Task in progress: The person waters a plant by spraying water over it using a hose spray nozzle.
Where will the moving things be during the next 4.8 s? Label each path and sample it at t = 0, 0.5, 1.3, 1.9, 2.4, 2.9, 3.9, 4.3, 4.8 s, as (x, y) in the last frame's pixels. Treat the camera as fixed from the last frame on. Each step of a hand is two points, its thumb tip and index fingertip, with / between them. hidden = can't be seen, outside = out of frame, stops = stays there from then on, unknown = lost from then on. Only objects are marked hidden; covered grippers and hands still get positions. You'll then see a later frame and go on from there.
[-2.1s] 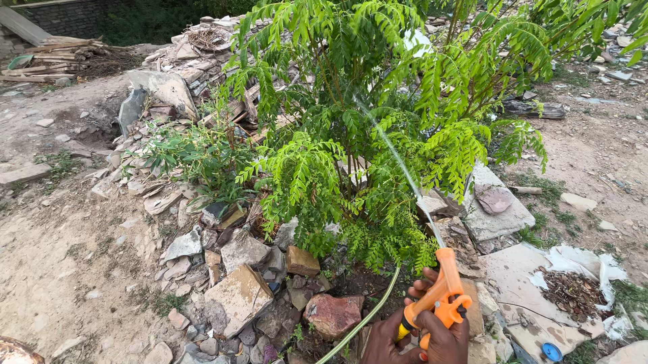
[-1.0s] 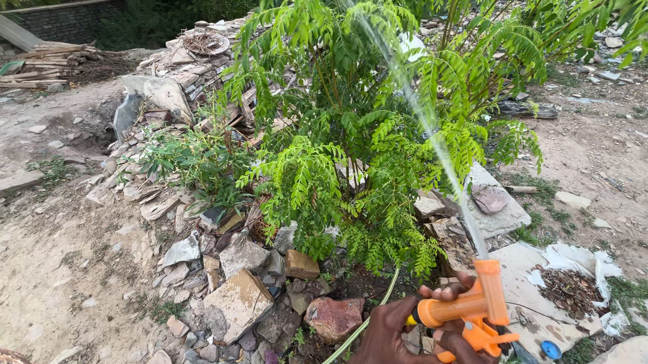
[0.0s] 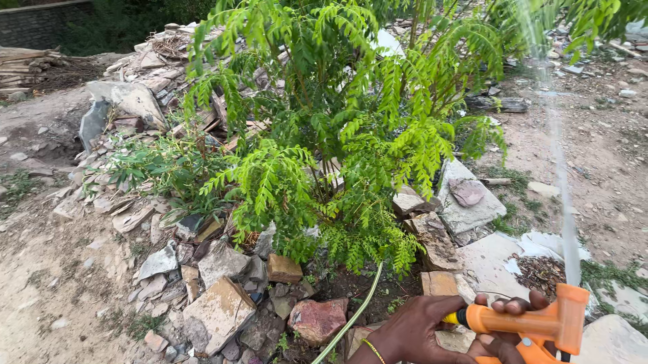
orange spray nozzle on blue hose: (539, 324) (536, 322) (523, 313) (505, 299) (460, 284) (466, 253) (393, 213) (390, 222) (384, 229)
left hand: outside/(453, 321) (481, 362)/(479, 306) (480, 353)/(467, 315) (474, 349)/(469, 317) (446, 341)/(436, 287) (445, 316)/(433, 272) (385, 274)/(394, 260) (373, 299)/(384, 257) (363, 310)/(379, 274)
right hand: (489, 333)/(534, 308) (547, 327)/(534, 306) (489, 324)/(518, 294) (476, 316)/(501, 279) (439, 314)/(454, 259) (440, 276)/(459, 230) (372, 239)/(381, 195) (360, 253)/(381, 201) (346, 268)/(372, 209)

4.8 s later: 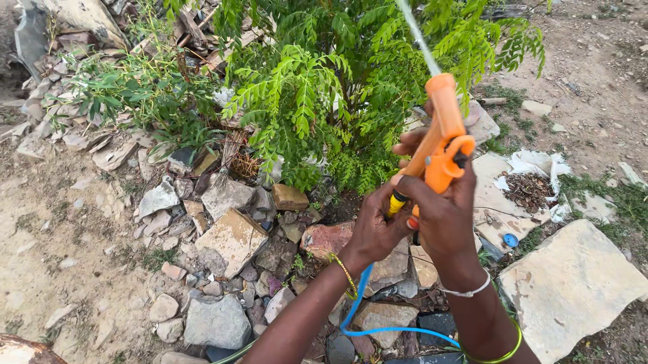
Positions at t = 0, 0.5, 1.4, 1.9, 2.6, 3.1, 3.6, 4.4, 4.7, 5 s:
orange spray nozzle on blue hose: (438, 139) (448, 109) (479, 74) (480, 65) (436, 120) (501, 100) (484, 125) (478, 194) (557, 196) (612, 201)
left hand: (416, 221)/(417, 188) (416, 189)/(414, 170) (441, 167)/(448, 142) (433, 161)/(449, 134) (416, 189)/(422, 185) (450, 178)/(453, 146) (453, 196)/(449, 155) (460, 236)/(450, 212) (515, 246)/(488, 208) (547, 256)/(514, 212)
right hand: (400, 180)/(431, 115) (407, 156)/(431, 100) (431, 127)/(470, 37) (429, 120)/(477, 35) (406, 154)/(427, 108) (444, 142)/(498, 73) (443, 158)/(474, 104) (443, 211)/(456, 182) (496, 211)/(535, 174) (542, 221)/(594, 183)

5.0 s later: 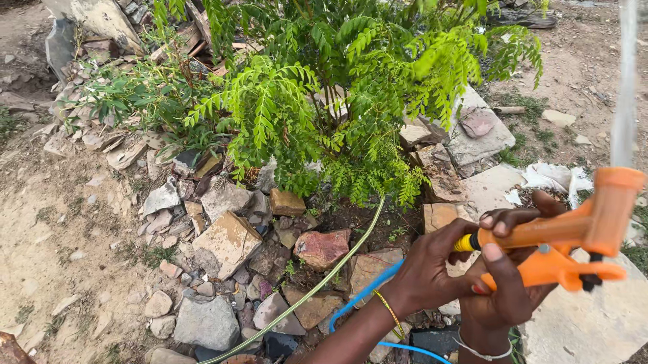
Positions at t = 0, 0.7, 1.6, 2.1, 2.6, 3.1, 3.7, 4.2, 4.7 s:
orange spray nozzle on blue hose: (567, 233) (501, 226) (429, 237) (429, 230) (402, 222) (381, 222) (346, 223) (343, 229) (343, 214)
left hand: (493, 289)/(476, 235) (463, 275)/(452, 252) (410, 275)/(403, 260) (403, 292)/(391, 242) (380, 274)/(377, 235) (358, 273)/(365, 244) (329, 281)/(339, 240) (327, 275)/(334, 252) (306, 276)/(329, 221)
right hand: (488, 250)/(548, 211) (459, 244)/(480, 210) (403, 253)/(416, 224) (390, 261)/(409, 211) (371, 246)/(389, 207) (351, 249)/(369, 209) (327, 262)/(335, 207) (324, 256)/(331, 220) (310, 246)/(328, 196)

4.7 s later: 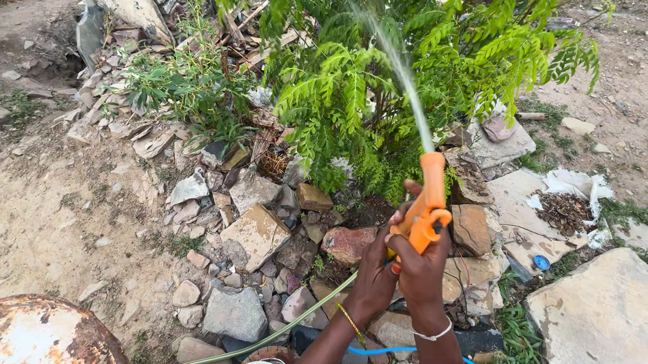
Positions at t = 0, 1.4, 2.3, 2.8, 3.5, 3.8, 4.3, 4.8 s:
orange spray nozzle on blue hose: (425, 207) (473, 193) (579, 189) (641, 217) (638, 213) (615, 225) (566, 233) (628, 250)
left hand: (396, 266)/(399, 215) (447, 245)/(441, 209) (554, 244)/(521, 211) (592, 267)/(558, 216) (600, 261)/(556, 246) (589, 271)/(552, 255) (556, 275)/(526, 258) (597, 301)/(555, 255)
right hand: (392, 237)/(411, 190) (437, 224)/(462, 174) (531, 221)/(560, 172) (574, 235)/(633, 192) (586, 234)/(621, 193) (580, 246)/(597, 206) (542, 253)/(547, 221) (589, 267)/(610, 231)

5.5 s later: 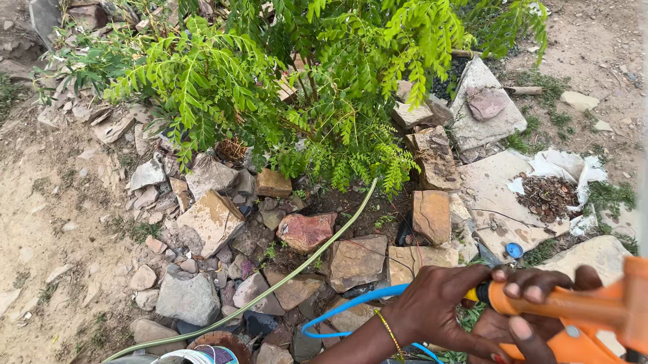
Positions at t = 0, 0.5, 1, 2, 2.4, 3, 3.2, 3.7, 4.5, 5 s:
orange spray nozzle on blue hose: (592, 306) (501, 243) (468, 242) (408, 213) (481, 260) (422, 234) (440, 245) (531, 299) (413, 250) (497, 273)
left hand: outside/(486, 287) (467, 305)/(459, 263) (441, 299)/(427, 254) (368, 304)/(372, 207) (385, 325)/(410, 226) (378, 318)/(381, 204) (385, 313)/(394, 227) (430, 355)/(452, 265) (374, 327)/(385, 251) (433, 327)/(442, 271)
right hand: (518, 318)/(593, 285) (464, 268)/(492, 226) (433, 264)/(457, 224) (348, 263)/(394, 180) (389, 273)/(468, 223) (352, 276)/(411, 194) (358, 283)/(426, 204) (439, 296)/(526, 259) (359, 285)/(401, 222) (430, 278)/(496, 242)

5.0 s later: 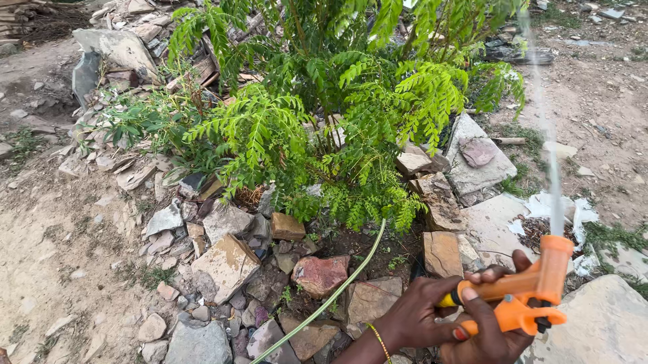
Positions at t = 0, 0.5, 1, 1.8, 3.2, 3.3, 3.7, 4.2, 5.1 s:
orange spray nozzle on blue hose: (524, 285) (457, 263) (448, 260) (463, 269) (437, 241) (442, 240) (453, 235) (446, 240) (481, 261)
left hand: (475, 336)/(472, 290) (436, 318)/(434, 274) (423, 315)/(428, 280) (434, 333)/(433, 278) (415, 304)/(414, 247) (420, 311)/(417, 251) (424, 299)/(427, 249) (424, 301)/(425, 266) (449, 321)/(439, 282)
right hand: (466, 292)/(519, 258) (422, 284)/(451, 243) (412, 284)/(437, 244) (419, 290)/(448, 247) (393, 272)/(429, 216) (397, 270)/(431, 214) (411, 261)/(445, 210) (416, 263)/(436, 221) (443, 279)/(469, 236)

